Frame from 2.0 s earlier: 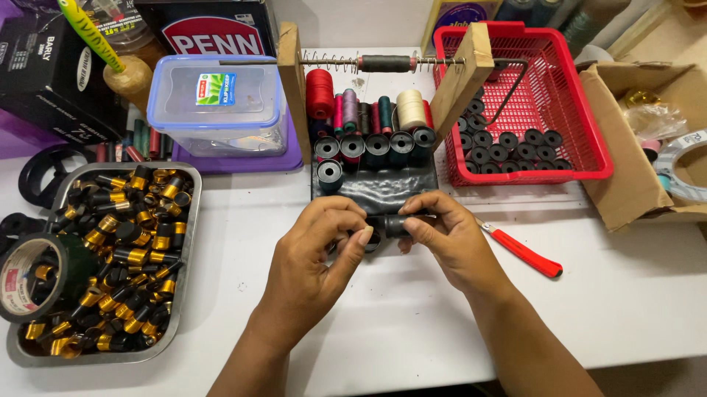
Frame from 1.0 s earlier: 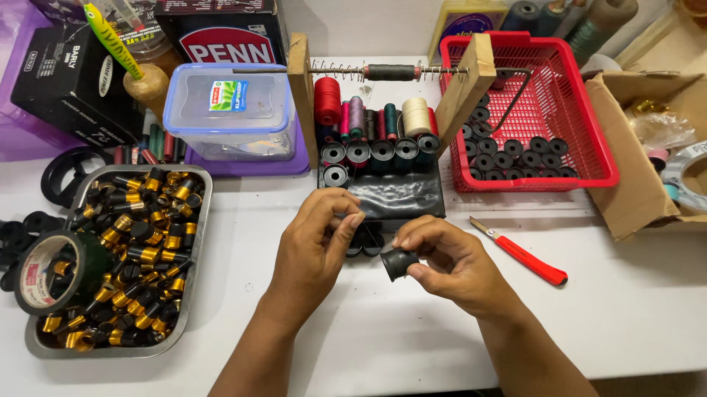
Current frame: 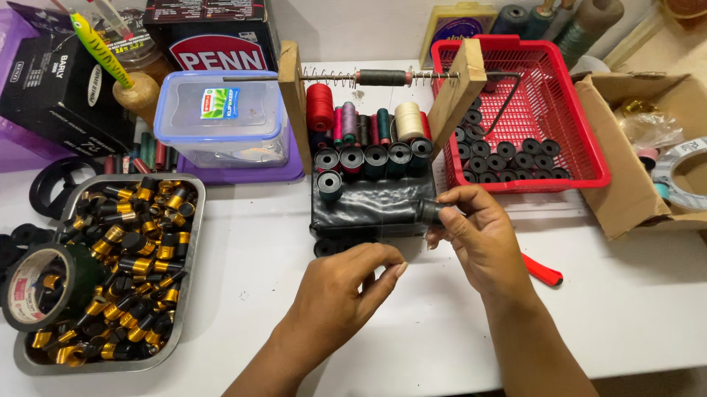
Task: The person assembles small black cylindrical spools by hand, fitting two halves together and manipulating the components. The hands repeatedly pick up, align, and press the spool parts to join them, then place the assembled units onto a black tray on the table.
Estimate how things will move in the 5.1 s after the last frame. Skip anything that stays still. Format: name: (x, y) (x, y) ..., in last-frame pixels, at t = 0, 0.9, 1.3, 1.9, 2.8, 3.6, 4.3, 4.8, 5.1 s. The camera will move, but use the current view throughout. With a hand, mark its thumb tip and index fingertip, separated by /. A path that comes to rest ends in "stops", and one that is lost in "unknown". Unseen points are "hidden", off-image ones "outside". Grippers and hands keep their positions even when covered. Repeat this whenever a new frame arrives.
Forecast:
black thread spool: (432, 212) (394, 254) (395, 258) (407, 265) (445, 207) (391, 253) (427, 294) (449, 284) (450, 268)
left hand: (400, 268)/(397, 271) (362, 234)/(362, 235) (363, 228)/(363, 228) (367, 228)/(366, 231) (413, 285)/(409, 287) (354, 226)/(355, 229) (378, 243)/(380, 249) (393, 253)/(394, 261) (404, 261)/(411, 255)
right hand: (447, 211)/(446, 201) (400, 265)/(398, 240) (403, 266)/(399, 240) (416, 276)/(413, 255) (454, 207)/(455, 196) (397, 267)/(394, 248) (442, 306)/(443, 292) (470, 300)/(467, 285) (474, 284)/(468, 266)

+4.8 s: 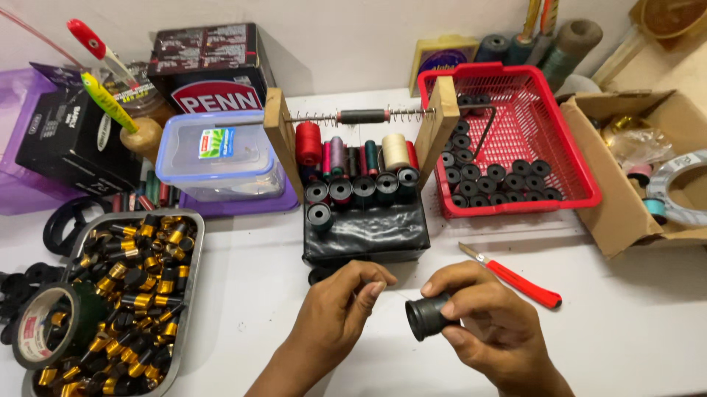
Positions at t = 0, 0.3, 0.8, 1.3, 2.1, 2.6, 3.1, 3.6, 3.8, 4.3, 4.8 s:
black thread spool: (429, 315) (428, 300) (433, 248) (434, 215) (405, 219) (402, 195) (410, 171) (467, 125) (476, 118) (444, 133) (406, 165)
left hand: (378, 284)/(380, 291) (389, 291)/(398, 284) (386, 288)/(393, 285) (379, 288)/(382, 285) (366, 234)/(366, 232) (358, 161)/(358, 165) (374, 148)/(373, 155) (411, 174)/(409, 175) (412, 180)/(411, 181) (396, 179)/(393, 180) (377, 162)/(375, 163)
right hand: (450, 332)/(447, 316) (452, 315)/(446, 297) (452, 265)/(451, 240) (453, 218)/(445, 202) (421, 219)/(415, 204) (420, 199)/(411, 180) (429, 178)/(414, 157) (494, 124)/(486, 111) (503, 111)/(492, 103) (466, 127)/(457, 120) (425, 166)/(418, 149)

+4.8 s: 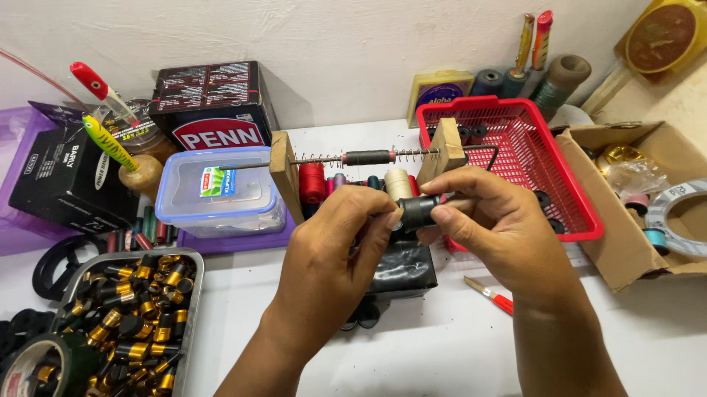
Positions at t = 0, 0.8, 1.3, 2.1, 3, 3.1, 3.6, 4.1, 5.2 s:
black thread spool: (418, 212) (431, 222) (430, 204) (423, 199) (421, 199) (425, 195) (420, 207) (413, 209) (442, 204)
left hand: (393, 217)/(389, 217) (400, 210)/(400, 215) (415, 224)/(418, 188) (409, 216)/(417, 200) (406, 207)/(410, 221) (406, 205)/(404, 233) (397, 218)/(393, 217) (388, 201)/(393, 203) (403, 208)/(405, 213)
right hand: (437, 214)/(428, 196) (459, 223)/(441, 201) (456, 200)/(437, 190) (420, 220)/(417, 188) (426, 218)/(420, 179) (429, 215)/(429, 184) (431, 222)/(420, 194) (420, 222)/(403, 198) (461, 215)/(447, 182)

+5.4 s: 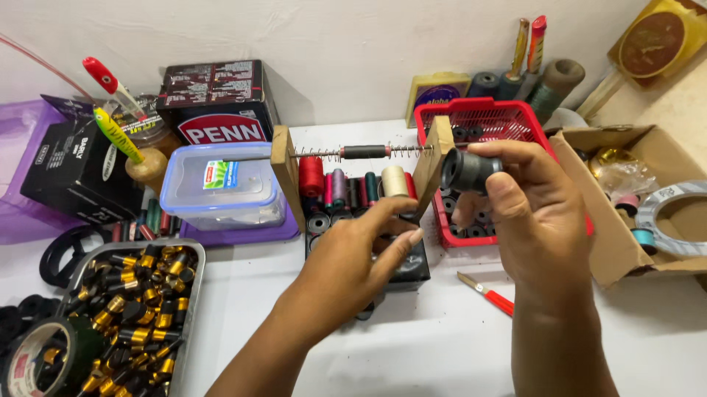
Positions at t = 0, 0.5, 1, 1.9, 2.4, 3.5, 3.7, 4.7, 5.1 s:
black thread spool: (470, 172) (479, 161) (430, 191) (416, 207) (403, 225) (421, 245) (453, 249) (429, 208) (408, 231)
left hand: (416, 238)/(417, 210) (417, 272)/(415, 270) (398, 281)/(399, 282) (361, 241)/(364, 240) (353, 214)/(353, 217) (373, 206)/(370, 210) (393, 215)/(387, 219) (392, 292)/(397, 287) (363, 248)/(365, 247)
right hand: (495, 177)/(479, 155) (506, 159)/(485, 145) (445, 187)/(429, 178) (431, 204)/(411, 196) (419, 233)/(400, 210) (438, 260)/(425, 233) (481, 263)/(467, 230) (448, 209)/(438, 196) (423, 241)/(415, 220)

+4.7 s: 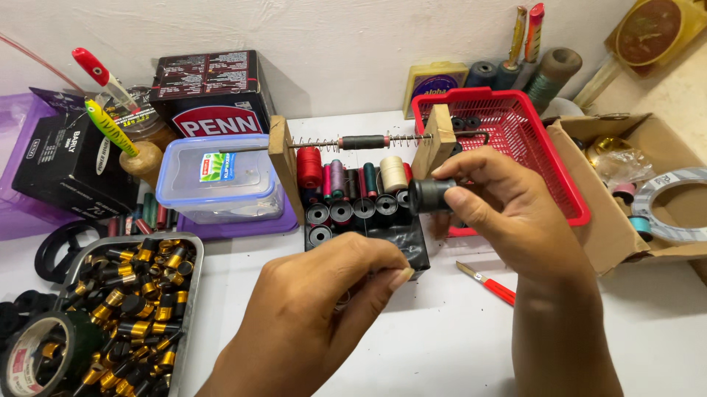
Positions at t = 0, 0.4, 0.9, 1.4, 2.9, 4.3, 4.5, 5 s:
black thread spool: (431, 195) (409, 219) (404, 236) (414, 234) (463, 170) (390, 240) (398, 238) (420, 238)
left hand: (396, 277)/(401, 273) (366, 233)/(369, 232) (360, 194)/(362, 200) (361, 179)/(360, 190) (427, 285)/(416, 262) (366, 218)/(366, 212) (364, 219)/(361, 213) (369, 220)/(371, 219)
right hand: (450, 195)/(440, 183) (425, 228)/(416, 208) (418, 249)/(409, 226) (426, 254)/(420, 225) (480, 176)/(481, 157) (406, 254)/(401, 238) (413, 252)/(406, 237) (435, 255)/(428, 236)

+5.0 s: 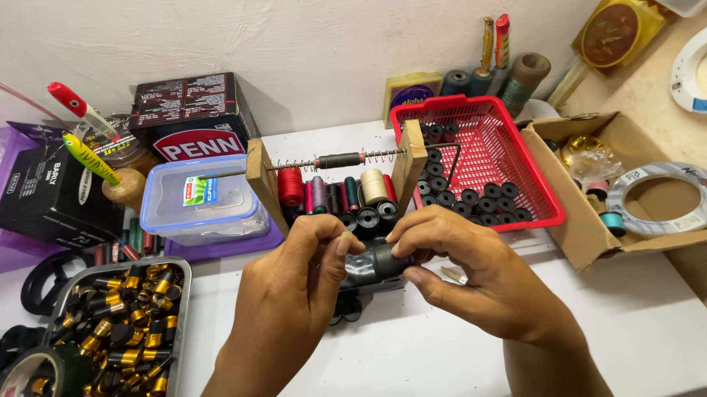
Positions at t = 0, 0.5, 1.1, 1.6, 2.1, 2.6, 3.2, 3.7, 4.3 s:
black thread spool: (392, 259) (383, 258) (385, 252) (378, 262) (379, 262) (380, 259) (380, 257) stops
right hand: (407, 274)/(399, 257) (397, 271)/(388, 256) (401, 261)/(389, 242) (392, 267)/(381, 252) (395, 270)/(383, 255) (394, 271)/(383, 254) (394, 271)/(384, 251) (398, 269)/(388, 248) (397, 260)/(382, 242)

